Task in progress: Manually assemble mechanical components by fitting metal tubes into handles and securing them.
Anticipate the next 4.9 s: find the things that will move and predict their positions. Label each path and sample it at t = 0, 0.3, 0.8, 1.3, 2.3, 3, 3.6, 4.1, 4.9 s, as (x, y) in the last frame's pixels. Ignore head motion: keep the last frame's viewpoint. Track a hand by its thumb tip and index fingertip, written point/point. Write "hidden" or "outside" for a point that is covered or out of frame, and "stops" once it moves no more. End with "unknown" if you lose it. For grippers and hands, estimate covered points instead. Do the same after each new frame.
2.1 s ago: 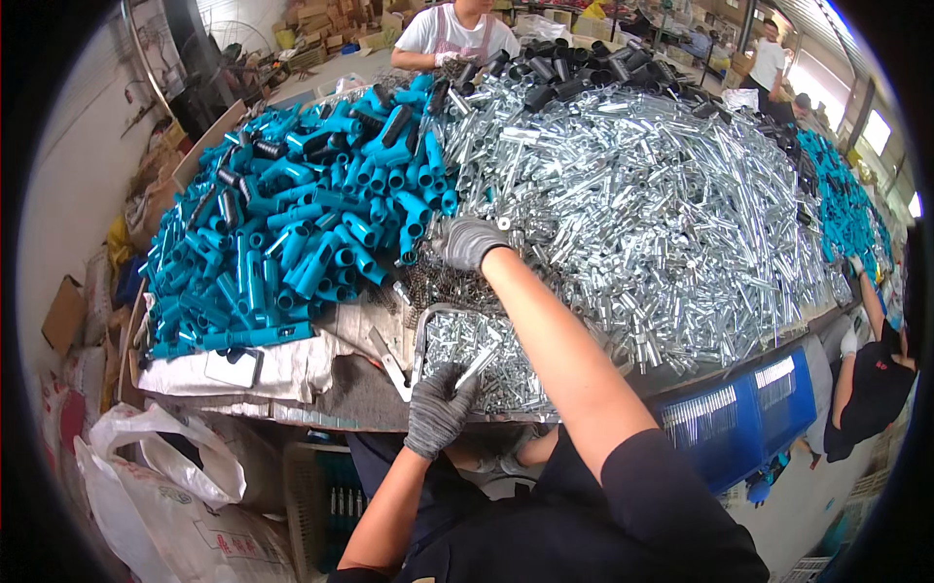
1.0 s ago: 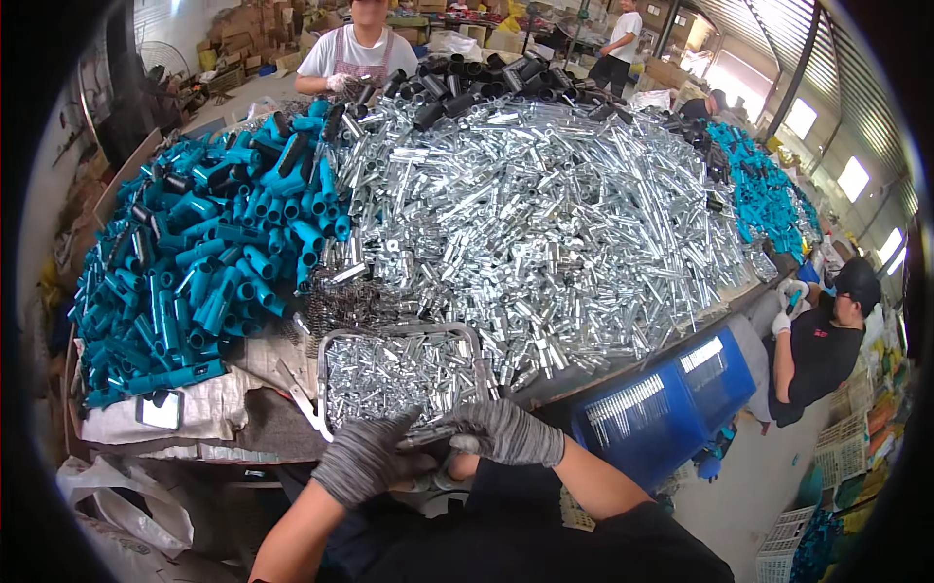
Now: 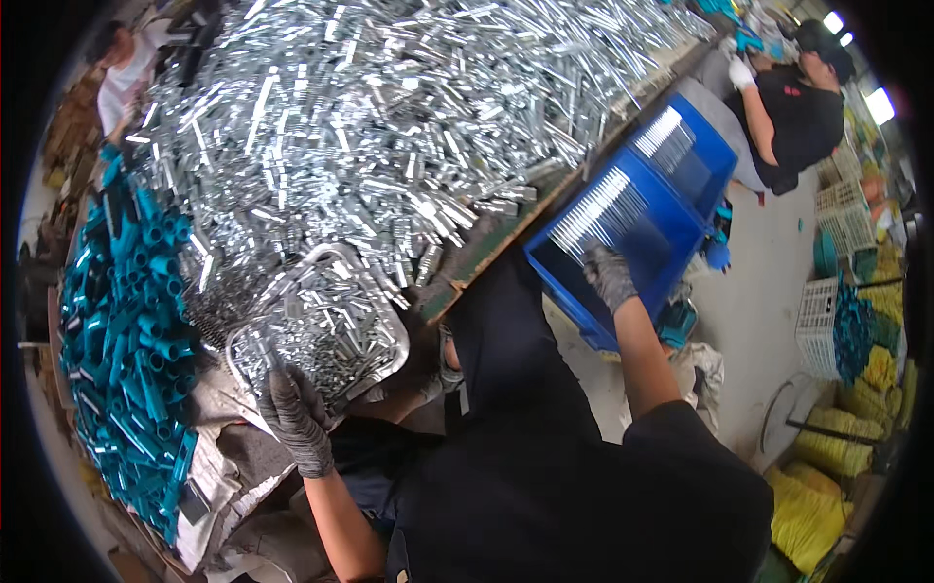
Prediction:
silver metal tube: (269, 357) (282, 354) (283, 352) (365, 327) (328, 383) (314, 389) (297, 374) (307, 364) (319, 353)
thin metal rod: hidden hidden hidden (472, 285) (325, 355) (310, 349) (303, 339) (298, 329) (315, 324)
left hand: (273, 370)/(299, 371) (285, 370)/(305, 376) (289, 367)/(308, 375) (400, 352)/(386, 337) (320, 409)/(335, 409) (312, 409)/(332, 415) (297, 395)/(317, 401) (304, 364)/(315, 362) (313, 357)/(323, 352)
right hand: (591, 246)/(587, 256) (574, 261)/(574, 256) (570, 256)/(574, 255) (486, 265)/(469, 266) (333, 306)/(338, 308) (308, 301)/(312, 305) (300, 313)/(298, 318) (182, 293)/(183, 255) (164, 237)/(172, 240)

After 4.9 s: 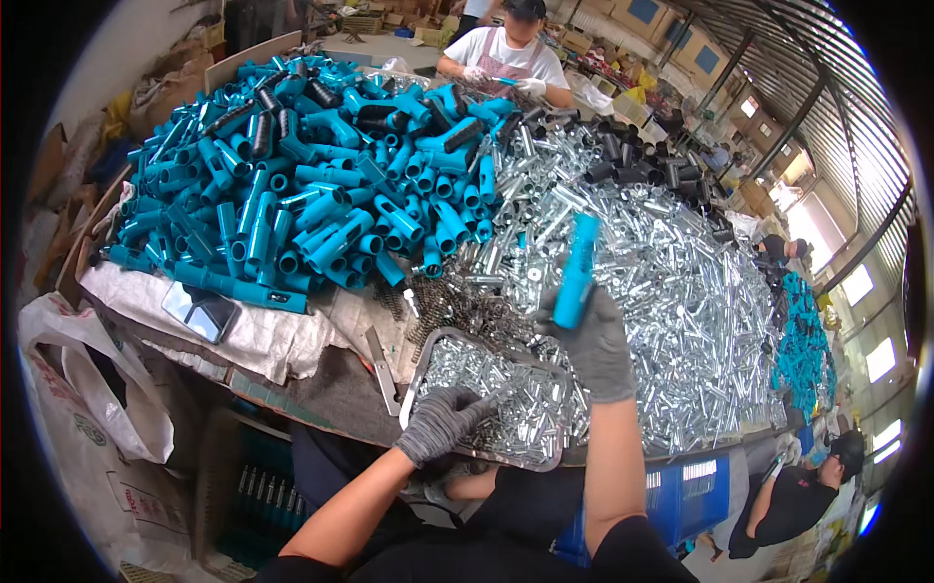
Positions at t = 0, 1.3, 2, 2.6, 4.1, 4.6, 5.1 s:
silver metal tube: (485, 407) (514, 458) hidden hidden (534, 469) (526, 478) (538, 477)
thin metal rod: (509, 392) (541, 450) hidden hidden hidden hidden hidden
teal slotted plastic sleeve: (576, 271) (572, 443) (511, 424) (492, 400) (566, 411) (527, 412) (544, 420)
left hand: (486, 406)/(479, 406) (525, 464)/(513, 460) (510, 446)/(502, 428) (489, 420)/(482, 413) (476, 399)/(475, 389) (515, 410)/(513, 400) (511, 416)/(500, 410)
right hand: (604, 285)/(561, 267) (601, 429)/(594, 419) (538, 417)/(548, 389) (525, 410)/(526, 405) (590, 409)/(556, 399) (544, 416)/(518, 416) (552, 424)/(535, 413)

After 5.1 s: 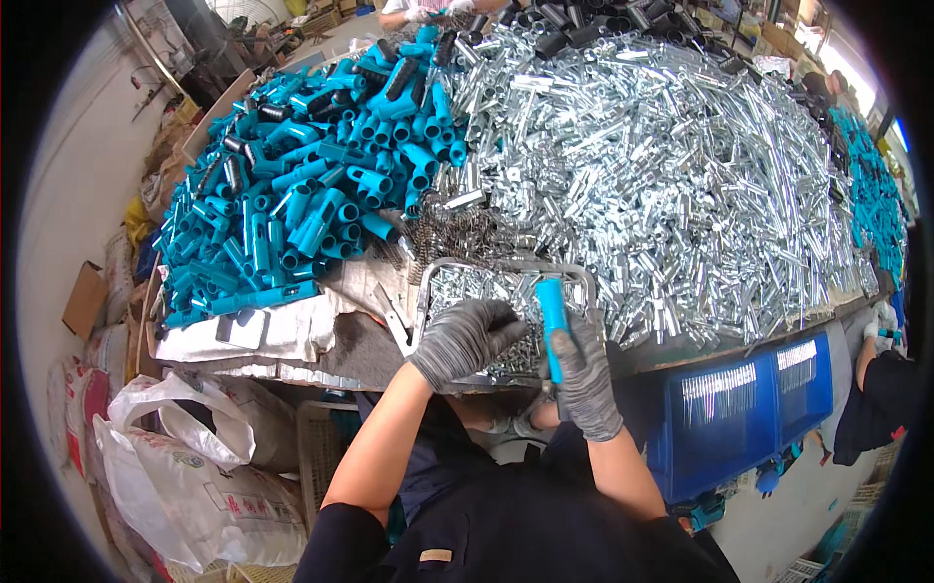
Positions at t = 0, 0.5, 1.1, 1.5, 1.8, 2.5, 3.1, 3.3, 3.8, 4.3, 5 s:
silver metal tube: (560, 398) (561, 408) (563, 411) (559, 429) (577, 394) (631, 378) (631, 380) (617, 380) (581, 436) hidden hidden
teal slotted plastic sleeve: (555, 329) (552, 332) (547, 330) (545, 339) (601, 311) (639, 323) (639, 319) (619, 314) (551, 388) (548, 345) (546, 351)
black grip sleeve: hidden hidden hidden hidden hidden hidden (536, 123) (508, 201) (533, 349) (545, 330) (541, 342)
left hand: (522, 332)/(513, 328) (496, 328)/(488, 319) (521, 337)/(515, 335) (542, 338)/(530, 330) (558, 340)/(545, 326) (536, 87)/(528, 58) (514, 121)/(514, 132) (484, 184)/(488, 204) (531, 329)/(526, 309) (398, 257)/(384, 246) (488, 272)/(494, 260)
right hand: (559, 333)/(547, 323) (570, 321)/(541, 319) (572, 320)/(539, 337) (572, 334)/(519, 340) (622, 314)/(577, 303) (660, 326)/(615, 323) (660, 324)/(617, 322) (635, 313)/(601, 316) (557, 367)/(543, 389) (539, 338)/(541, 335) (533, 356)/(542, 330)

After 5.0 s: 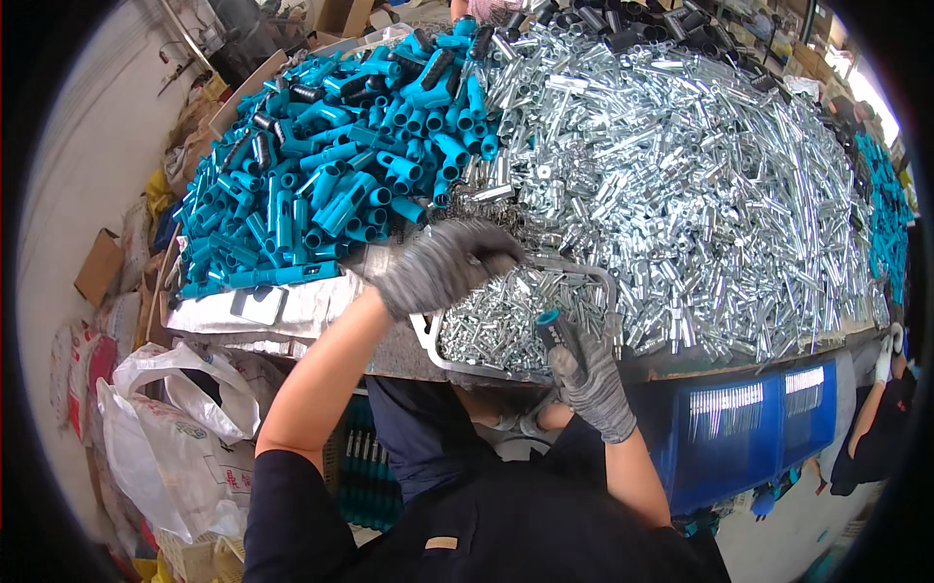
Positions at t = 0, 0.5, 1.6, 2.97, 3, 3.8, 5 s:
silver metal tube: hidden hidden hidden (581, 472) (582, 472) hidden (597, 453)
teal slotted plastic sleeve: (563, 351) (570, 356) (568, 346) (582, 408) (587, 410) (585, 430) (617, 396)
black grip sleeve: (559, 341) (567, 347) (564, 337) (581, 378) (587, 381) (575, 405) (626, 368)
teal and black pistol-shaped handle: (433, 80) (433, 80) (517, 214) (552, 277) (558, 271) (550, 316) (664, 282)
left hand: (513, 267)/(520, 255) (533, 101)/(521, 110) (511, 203)/(503, 150) (555, 269)/(590, 240) (526, 260)/(595, 247) (558, 215)/(579, 216) (696, 276)/(679, 219)
right hand: (550, 355)/(560, 329) (561, 356)/(567, 337) (558, 350)/(565, 329) (614, 373)/(543, 382) (622, 374)/(543, 382) (588, 419)/(542, 404) (600, 402)/(580, 400)

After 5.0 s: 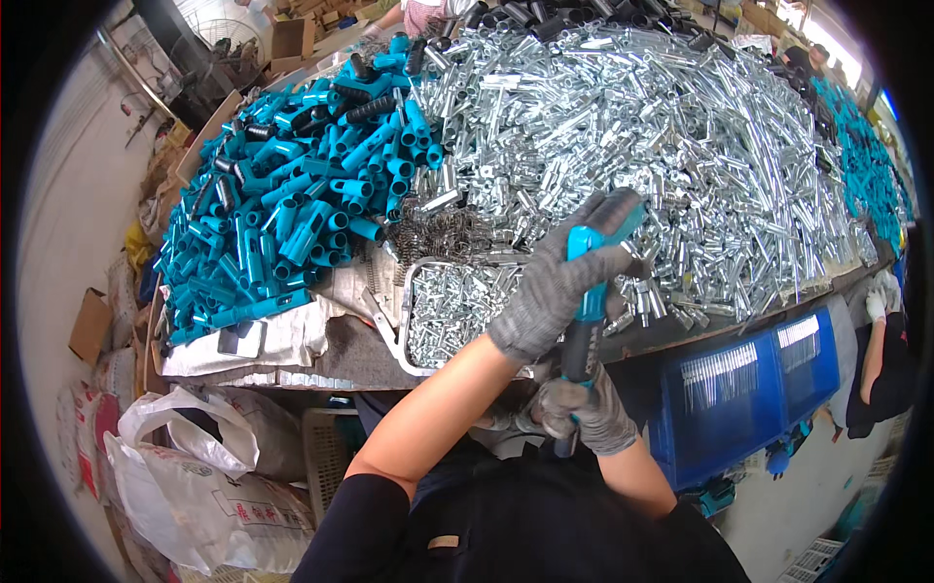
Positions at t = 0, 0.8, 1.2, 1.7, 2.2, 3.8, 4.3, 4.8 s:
silver metal tube: (566, 437) (598, 356) (588, 360) (585, 372) (589, 368) (590, 393) (497, 432) (496, 421)
teal slotted plastic sleeve: (576, 379) (653, 386) (647, 378) (647, 376) (653, 374) (641, 385) (533, 436) (513, 424)
black grip sleeve: (581, 350) (689, 404) (687, 387) (691, 376) (694, 375) (692, 374) (563, 440) (524, 426)
teal and black pistol-shaped handle: (595, 259) (749, 418) (732, 389) (733, 372) (734, 376) (772, 367) (614, 448) (547, 431)
short metal coupler: hidden (550, 186) (535, 346) (532, 367) (547, 364) (572, 394) hidden hidden
left hand: (625, 247)/(607, 195) (560, 200)/(539, 183) (546, 361)/(548, 341) (539, 371)/(541, 363) (548, 385)/(550, 343) (565, 405)/(569, 372) (492, 437)/(504, 415) (459, 389)/(462, 383)
right hand: (558, 387)/(542, 388) (596, 368)/(600, 347) (588, 367)/(587, 346) (579, 379)/(574, 357) (602, 370)/(587, 351) (586, 375)/(593, 371) (604, 454)/(600, 435) (533, 434)/(545, 433)

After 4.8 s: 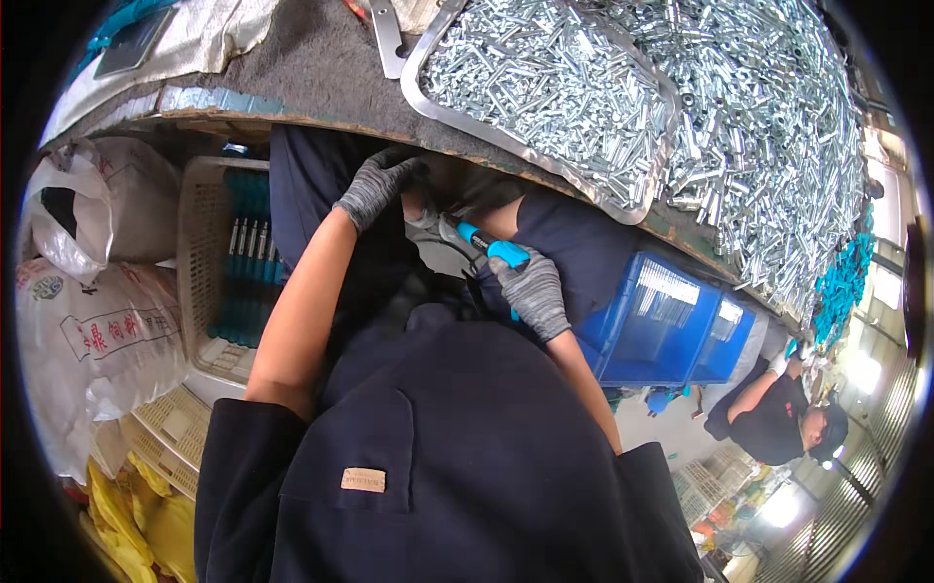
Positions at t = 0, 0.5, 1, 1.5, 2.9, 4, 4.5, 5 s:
silver metal tube: (451, 222) (449, 216) hidden hidden (186, 311) hidden hidden hidden
teal slotted plastic sleeve: (471, 235) (466, 222) hidden hidden (174, 320) hidden hidden hidden
black grip sleeve: (485, 243) (474, 228) hidden hidden (161, 326) hidden hidden hidden
teal and black pistol-shaped handle: (511, 261) (495, 239) hidden hidden (123, 312) hidden hidden hidden
left hand: (421, 162)/(423, 156) (425, 155)/(424, 151) (510, 293)/(523, 252) (465, 257)/(466, 241) (140, 320)/(142, 278) (332, 172)/(327, 177) (221, 186)/(207, 193) outside
right hand: (495, 258)/(504, 261) (479, 242)/(490, 247) (502, 214)/(498, 210) (455, 237)/(483, 204) (506, 195)/(485, 186) (505, 238)/(503, 228) (484, 260)/(478, 244) (659, 174)/(648, 189)

